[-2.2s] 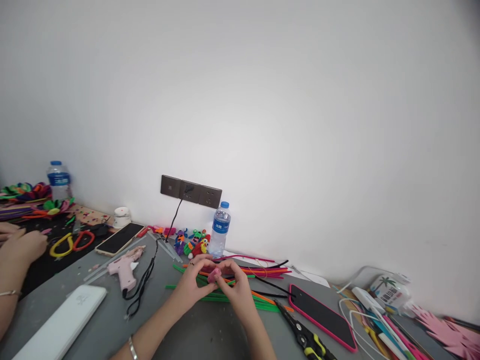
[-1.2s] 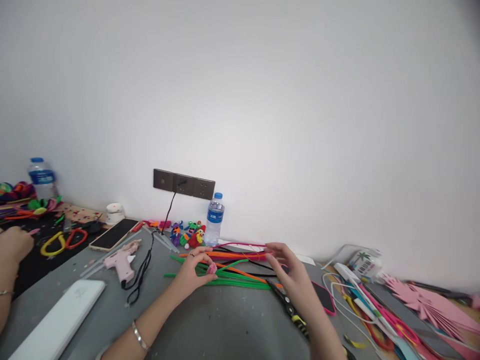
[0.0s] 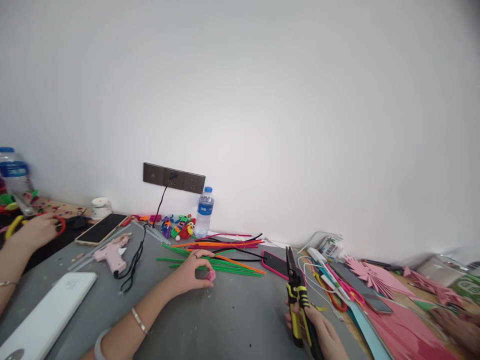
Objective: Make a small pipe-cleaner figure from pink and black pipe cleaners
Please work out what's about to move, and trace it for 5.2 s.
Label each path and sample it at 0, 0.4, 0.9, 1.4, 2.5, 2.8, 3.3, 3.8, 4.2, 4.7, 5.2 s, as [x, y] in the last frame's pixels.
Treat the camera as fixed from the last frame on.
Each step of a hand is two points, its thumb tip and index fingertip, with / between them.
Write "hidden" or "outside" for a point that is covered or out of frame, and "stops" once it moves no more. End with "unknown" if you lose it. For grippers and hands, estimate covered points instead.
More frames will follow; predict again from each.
small pink pipe-cleaner coil: [211, 275] [211, 273] [213, 275] [213, 279] [215, 281] [213, 279] [216, 283] [215, 284] [212, 274] [206, 265] [208, 270]
black and yellow snips: [297, 288] [256, 277] [227, 268] [227, 257] [225, 259] [226, 260] [227, 261] [231, 267] [247, 265] stops
left hand: [211, 285]/[212, 276] [213, 282]/[212, 275] [215, 283]/[214, 276] [214, 286]/[215, 278] [217, 297]/[216, 285] [216, 293]/[215, 281] [218, 297]/[218, 285] [216, 298]/[218, 289] [213, 284]/[215, 277] [208, 272]/[208, 269] [211, 280]/[210, 273]
right hand: [305, 304]/[290, 309] [263, 296]/[253, 298] [229, 279]/[227, 280] [229, 270]/[227, 268] [227, 271]/[226, 268] [227, 269]/[230, 273] [230, 269]/[229, 273] [227, 270]/[236, 272] [243, 265]/[243, 281] [241, 266]/[246, 286] [248, 272]/[256, 256]

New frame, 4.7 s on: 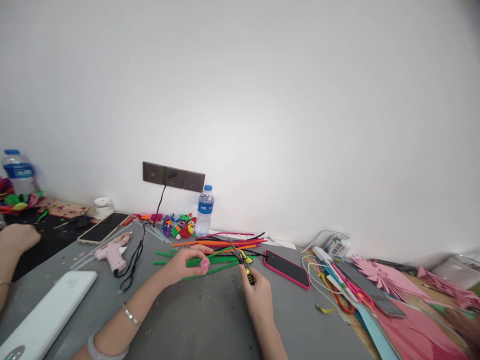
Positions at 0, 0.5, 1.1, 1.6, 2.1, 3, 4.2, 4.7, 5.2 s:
small pink pipe-cleaner coil: [205, 265] [206, 270] [210, 268] [208, 266] [204, 267] [201, 276] [205, 282] [205, 282] [206, 278]
black and yellow snips: [245, 263] [248, 263] [279, 266] [243, 270] [234, 276] [230, 284] [234, 287] [236, 286] [235, 282]
left hand: [206, 271]/[207, 268] [209, 280]/[208, 272] [211, 277]/[210, 273] [212, 275]/[207, 268] [208, 278]/[206, 267] [204, 292]/[203, 278] [208, 294]/[204, 268] stops
right hand: [240, 266]/[246, 286] [249, 272]/[257, 255] [265, 271]/[267, 258] [245, 284]/[239, 264] [243, 289]/[236, 268] [242, 297]/[232, 280] [244, 300]/[238, 289] [245, 296]/[238, 286] [244, 294]/[236, 276]

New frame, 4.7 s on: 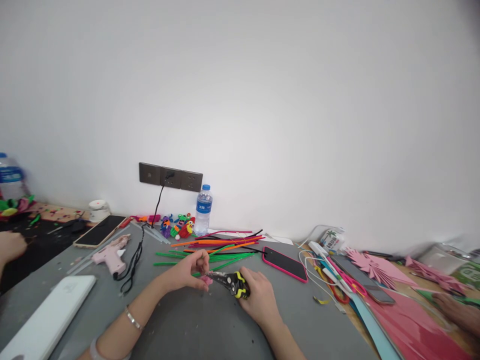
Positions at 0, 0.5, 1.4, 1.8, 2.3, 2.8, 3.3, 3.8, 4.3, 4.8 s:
small pink pipe-cleaner coil: [206, 281] [207, 277] [204, 297] [209, 295] [208, 272] [208, 268] [205, 259] [206, 257] [208, 263] [207, 264]
black and yellow snips: [236, 284] [236, 280] [237, 293] [238, 293] [249, 277] [248, 276] [250, 273] [247, 274] [245, 276] [241, 281]
left hand: [210, 293]/[205, 268] [210, 291]/[205, 267] [205, 312]/[207, 281] [206, 311]/[207, 278] [210, 283]/[201, 271] [214, 278]/[196, 269] [212, 261]/[195, 263] [211, 263]/[202, 263] [212, 270]/[202, 265] [214, 272]/[201, 266]
right hand: [246, 293]/[239, 283] [245, 291]/[237, 274] [244, 300]/[240, 294] [245, 299]/[242, 294] [253, 287]/[247, 269] [254, 288]/[246, 268] [254, 284]/[252, 264] [252, 284]/[249, 266] [250, 286]/[246, 268] [248, 291]/[241, 273]

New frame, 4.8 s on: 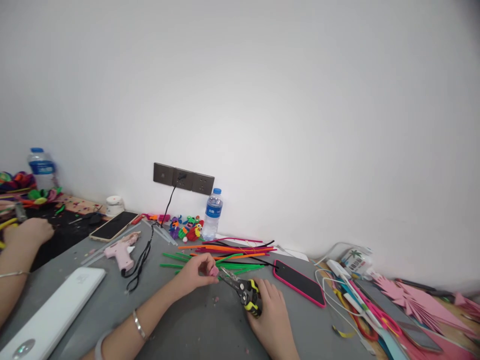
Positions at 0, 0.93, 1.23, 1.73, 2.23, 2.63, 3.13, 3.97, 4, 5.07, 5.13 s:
small pink pipe-cleaner coil: [214, 271] [216, 269] [216, 269] [213, 266] [214, 264] [213, 261] [213, 261] [211, 257] [211, 258] [207, 251] [206, 250]
black and yellow snips: [248, 294] [267, 289] [281, 301] stops
left hand: [220, 281]/[207, 272] [219, 274]/[216, 270] [220, 274]/[215, 269] [220, 273]/[216, 268] [219, 271]/[215, 260] [216, 267]/[214, 259] [216, 267]/[213, 259] [215, 258]/[213, 257] [215, 257]/[212, 257] unknown
right hand: [256, 306]/[249, 285] [267, 297]/[272, 282] [278, 309]/[286, 295] [280, 310]/[289, 297] [282, 309]/[292, 298] [280, 306]/[291, 296] [224, 267]/[220, 263] [219, 265]/[218, 266] [219, 264]/[218, 266] [115, 263]/[114, 250] [110, 266]/[120, 242]

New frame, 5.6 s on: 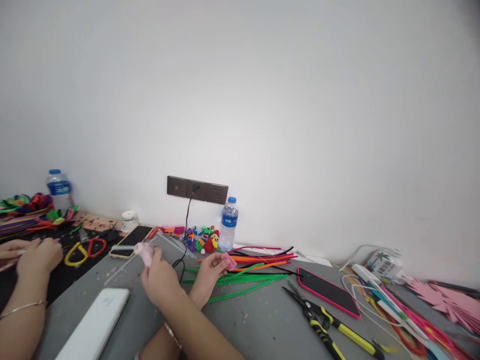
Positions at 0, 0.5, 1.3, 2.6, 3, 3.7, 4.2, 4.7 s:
pink hot glue gun: [145, 252] [249, 242] [259, 279] [258, 279] [260, 278] [216, 259] [154, 258] [159, 263]
left hand: [231, 260]/[229, 260] [227, 254]/[226, 253] [231, 260]/[226, 257] [232, 261]/[226, 257] [229, 260]/[223, 256] [235, 262]/[234, 265] [238, 268]/[234, 266] [230, 258]/[227, 254]
right hand: [148, 272]/[156, 249] [252, 251]/[232, 257] [261, 290]/[249, 295] [260, 290]/[248, 297] [260, 289]/[249, 296] [213, 281]/[212, 261] [157, 285]/[160, 248] [226, 258]/[216, 249]

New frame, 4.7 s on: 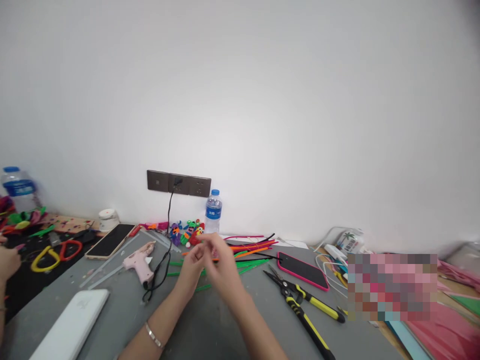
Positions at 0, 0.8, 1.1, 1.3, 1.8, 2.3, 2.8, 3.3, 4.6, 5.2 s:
left hand: [212, 250]/[210, 246] [217, 255]/[217, 251] [217, 255]/[217, 252] stops
right hand: [206, 249]/[196, 241] [226, 258]/[226, 262] [225, 259]/[226, 264] [225, 259]/[226, 263] [225, 259]/[226, 264] [225, 261]/[224, 265] stops

